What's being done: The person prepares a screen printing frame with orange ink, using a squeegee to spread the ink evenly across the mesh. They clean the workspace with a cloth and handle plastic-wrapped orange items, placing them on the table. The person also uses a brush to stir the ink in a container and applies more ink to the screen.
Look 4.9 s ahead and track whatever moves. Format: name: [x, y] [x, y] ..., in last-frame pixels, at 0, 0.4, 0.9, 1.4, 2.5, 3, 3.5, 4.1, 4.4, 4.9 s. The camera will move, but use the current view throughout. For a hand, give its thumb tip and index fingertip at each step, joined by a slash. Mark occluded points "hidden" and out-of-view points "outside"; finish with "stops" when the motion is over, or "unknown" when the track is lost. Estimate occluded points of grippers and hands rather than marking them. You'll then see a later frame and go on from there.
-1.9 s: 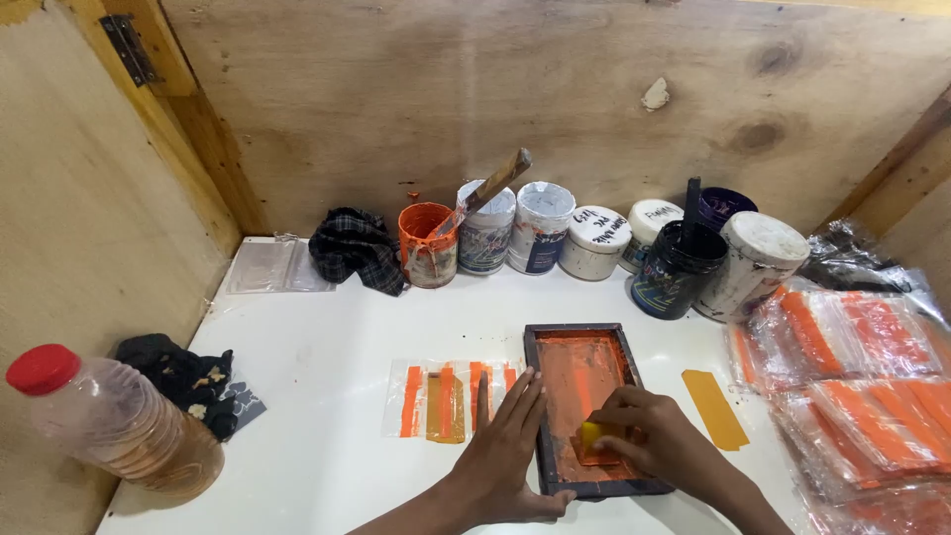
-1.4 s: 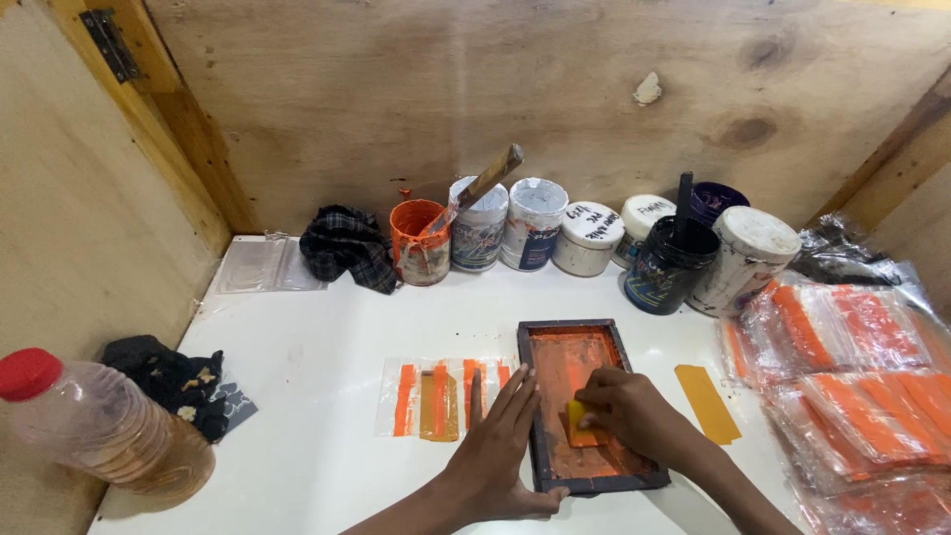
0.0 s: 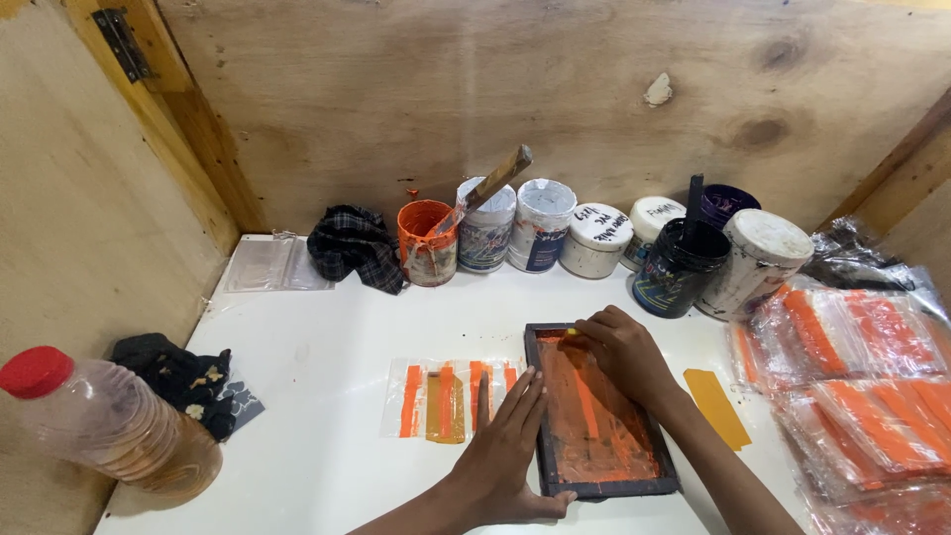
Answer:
small yellow squeegee: [572, 334] [572, 359] [585, 424] [604, 435] [576, 392] [566, 337] [590, 315] [620, 349] stops
left hand: [577, 503]/[546, 389] [576, 503]/[546, 388] [575, 501]/[547, 389] [576, 504]/[545, 389] [576, 504]/[546, 390] [576, 503]/[546, 390] [574, 501]/[543, 387] [392, 356]/[397, 353] [397, 361]/[400, 365] [389, 378]/[396, 355]
right hand: [575, 338]/[574, 331] [592, 366]/[569, 354] [603, 438]/[588, 416] [621, 431]/[600, 419] [575, 393]/[574, 379] [564, 334]/[569, 327] [595, 315]/[595, 304] [631, 342]/[637, 322] [631, 359]/[633, 324] [629, 371]/[620, 343]

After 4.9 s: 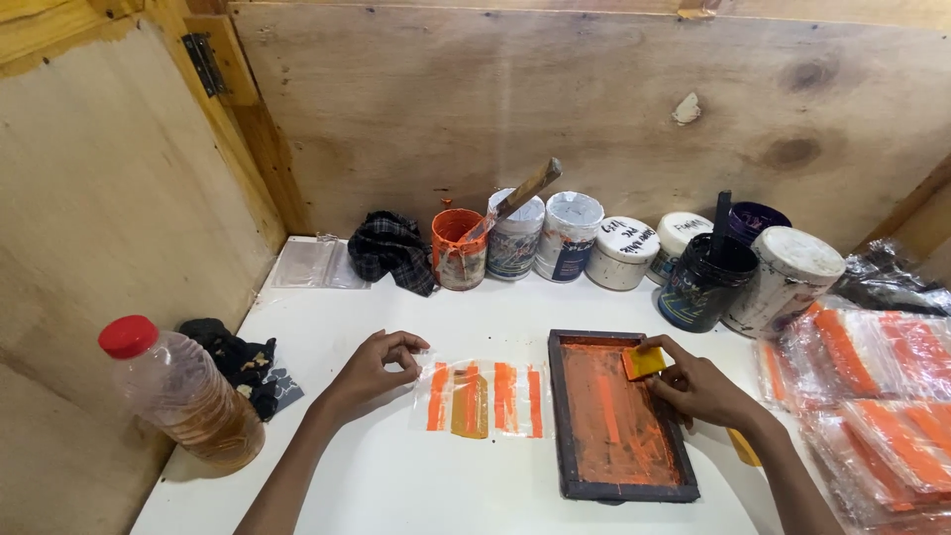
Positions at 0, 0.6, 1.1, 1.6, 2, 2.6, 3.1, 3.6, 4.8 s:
dark screen printing frame with orange mesh: [620, 413] [624, 410] [640, 407] [565, 376] [388, 373] [332, 366] [370, 359] stops
small yellow squeegee: [643, 361] [647, 362] [654, 362] [593, 322] [429, 314] [395, 308] [414, 312] stops
clear plastic sheet with orange stripes: [505, 400] [505, 396] [513, 400] [466, 393] [466, 393] [466, 393] [466, 393] [544, 377] outside
left hand: [420, 373]/[427, 351] [420, 378]/[424, 342] [416, 379]/[425, 351] [382, 319]/[388, 308] [315, 284]/[330, 273] [387, 312]/[390, 307] [415, 370]/[414, 371] [426, 374]/[424, 370] [868, 416]/[838, 380]
right hand: [653, 380]/[645, 352] [656, 384]/[643, 354] [667, 386]/[653, 356] [598, 352]/[586, 316] [424, 341]/[419, 305] [398, 318]/[396, 295] [637, 379]/[629, 360] [630, 384]/[629, 384] outside

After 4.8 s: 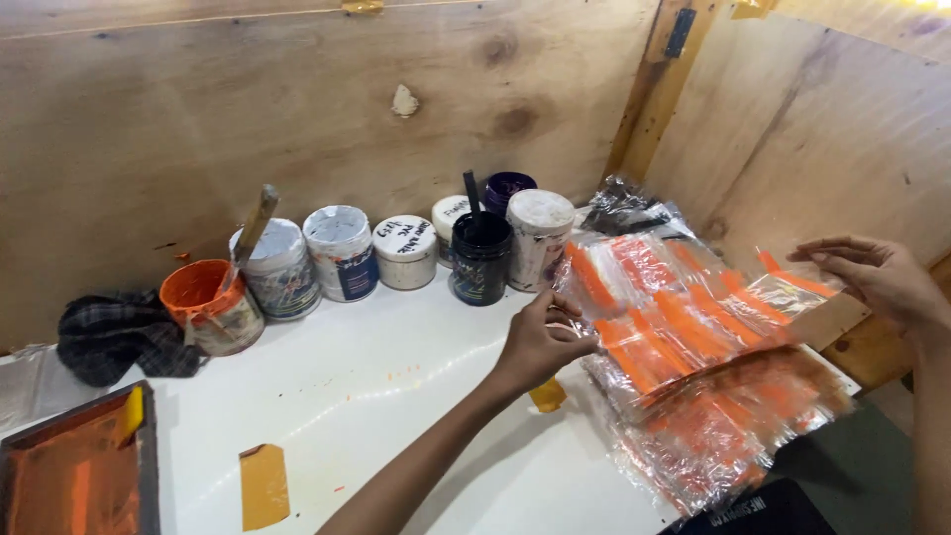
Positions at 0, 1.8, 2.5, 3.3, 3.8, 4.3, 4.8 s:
blank clear plastic sheet: hidden hidden [101, 363] [1, 361] outside outside [16, 385]
left hand: [599, 346]/[576, 322] [377, 362]/[362, 341] [65, 401]/[59, 394] outside outside outside outside
right hand: [815, 258]/[802, 252] [646, 247]/[630, 240] [274, 427]/[261, 437] [280, 424]/[270, 434] stops

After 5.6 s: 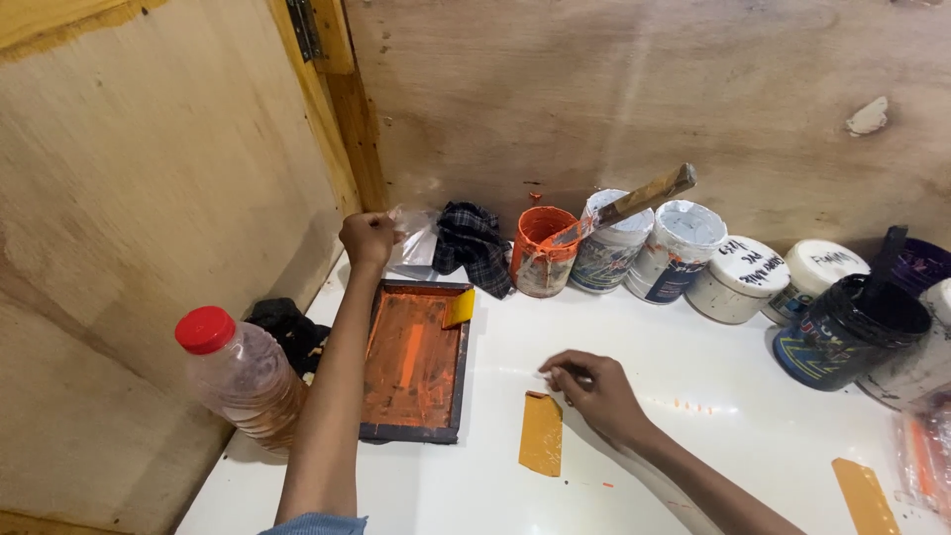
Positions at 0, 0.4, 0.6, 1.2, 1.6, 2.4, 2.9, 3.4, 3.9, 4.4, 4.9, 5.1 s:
blank clear plastic sheet: [412, 238] [416, 238] [415, 223] [354, 148] [399, 60] [396, 110] [385, 144] [395, 160] [364, 140] [359, 148] [374, 169] [381, 165]
left hand: [387, 219]/[397, 218] [399, 209]/[404, 222] [394, 210]/[403, 222] [335, 140]/[352, 157] [392, 82]/[406, 98] [364, 106]/[400, 105] [320, 127]/[355, 142] [321, 134]/[351, 151] [299, 126]/[329, 147] [357, 141]/[330, 145] [371, 174]/[357, 166] [364, 170]/[362, 166]
right hand: [554, 371]/[540, 375] [441, 259]/[428, 247] [414, 247]/[406, 227] [395, 256]/[392, 245] [388, 251]/[388, 247] [379, 194]/[377, 187] [422, 162]/[408, 170] [384, 191]/[386, 199] [403, 231]/[404, 215] [414, 199]/[417, 182] [417, 169]/[411, 163] [429, 156]/[418, 153]

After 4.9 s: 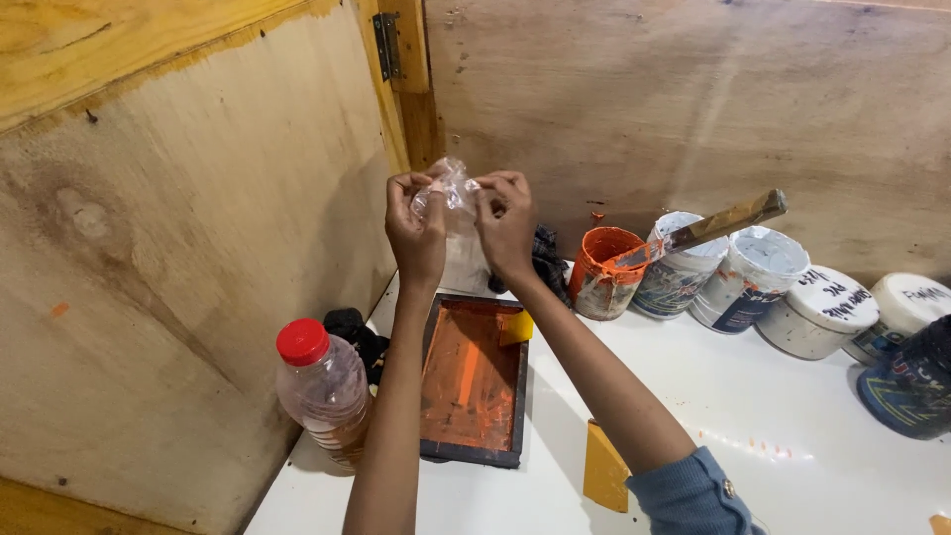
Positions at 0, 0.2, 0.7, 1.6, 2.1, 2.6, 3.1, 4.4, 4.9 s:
blank clear plastic sheet: [453, 193] [462, 190] [561, 120] [419, 229] [451, 269] stops
black cloth with flower pattern: [357, 339] [357, 339] [357, 339] [357, 339] [358, 277] [867, 355] [733, 416] [742, 432] [652, 408]
left hand: [442, 196]/[430, 188] [434, 192]/[431, 188] [427, 225]/[407, 209] [500, 222]/[483, 179] [372, 233]/[323, 179] [745, 525]/[801, 512] [640, 508]/[658, 490] [621, 493]/[620, 439] [629, 494]/[622, 433]
right hand: [481, 190]/[474, 184] [496, 178]/[485, 175] [616, 112]/[609, 107] [413, 259]/[406, 248] [384, 276]/[380, 277] [946, 327]/[941, 269] [711, 435]/[712, 395] [776, 450]/[718, 408] [640, 404]/[624, 383]

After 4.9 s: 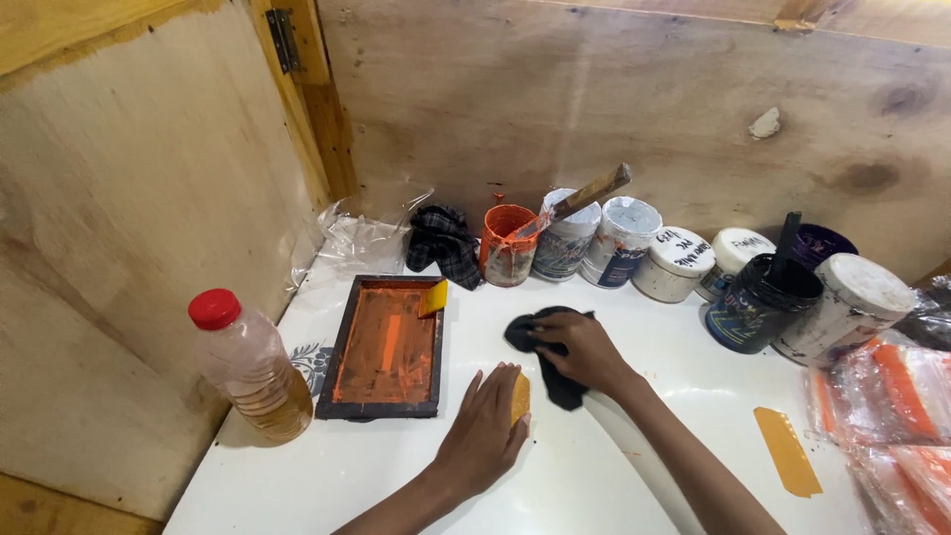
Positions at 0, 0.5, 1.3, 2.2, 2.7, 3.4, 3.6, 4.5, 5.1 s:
black cloth with flower pattern: [550, 351] [625, 386] [640, 476] [622, 493] [661, 382] [657, 406] [616, 484] [613, 363] [567, 474]
left hand: [527, 416]/[521, 369] [525, 419]/[520, 374] [518, 420]/[523, 388] [514, 415]/[522, 376] [514, 416]/[523, 379] [511, 416]/[522, 380] [511, 414]/[523, 378] [498, 413]/[520, 377] [476, 417]/[512, 364]
right hand: [541, 349]/[527, 334] [644, 379]/[611, 366] [653, 465]/[621, 456] [638, 513]/[618, 472] [684, 380]/[652, 355] [673, 404]/[647, 377] [631, 489]/[596, 472] [615, 362]/[605, 336] [581, 482]/[546, 467]

